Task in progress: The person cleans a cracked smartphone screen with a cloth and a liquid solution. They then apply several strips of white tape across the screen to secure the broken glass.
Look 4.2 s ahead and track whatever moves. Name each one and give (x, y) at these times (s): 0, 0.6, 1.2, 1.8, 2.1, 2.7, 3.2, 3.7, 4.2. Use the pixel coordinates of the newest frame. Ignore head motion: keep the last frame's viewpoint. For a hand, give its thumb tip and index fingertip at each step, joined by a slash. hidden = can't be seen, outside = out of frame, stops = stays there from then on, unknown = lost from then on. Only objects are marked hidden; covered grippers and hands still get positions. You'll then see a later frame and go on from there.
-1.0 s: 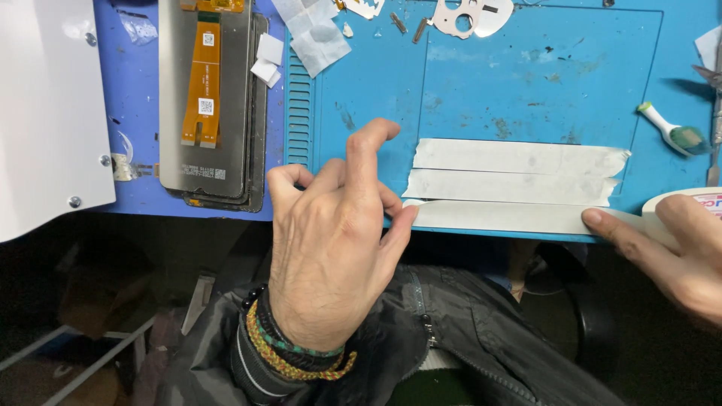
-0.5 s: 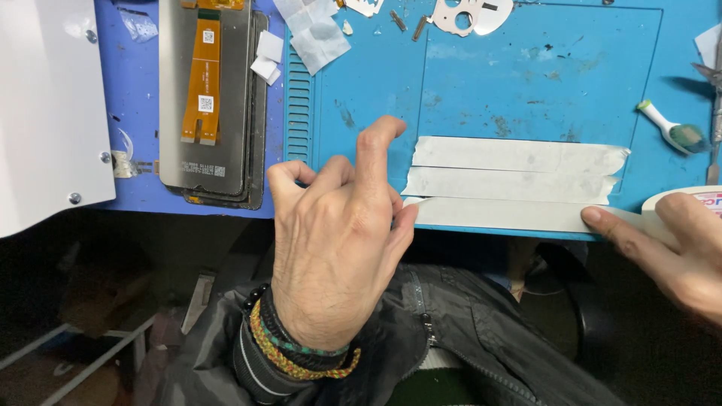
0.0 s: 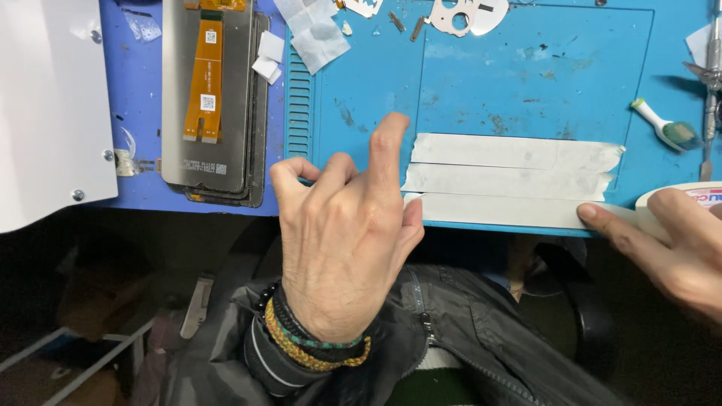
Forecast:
roll of white masking tape: (688, 210) (701, 212) outside outside outside outside outside outside outside
left hand: (399, 190)/(396, 107) (510, 298)/(522, 220) (471, 274)/(430, 189) (568, 319)/(567, 209) (589, 312)/(610, 206) (592, 311)/(644, 201) (600, 247)/(658, 203) (636, 199)/(647, 191) (633, 192)/(650, 193)
right hand: (636, 227)/(588, 196) (643, 229)/(595, 190) (665, 223)/(604, 186) (666, 241)/(613, 197) (672, 238)/(632, 200) (663, 235)/(700, 222) (688, 214)/(711, 223) (683, 214)/(714, 231) (700, 224)/(703, 227)

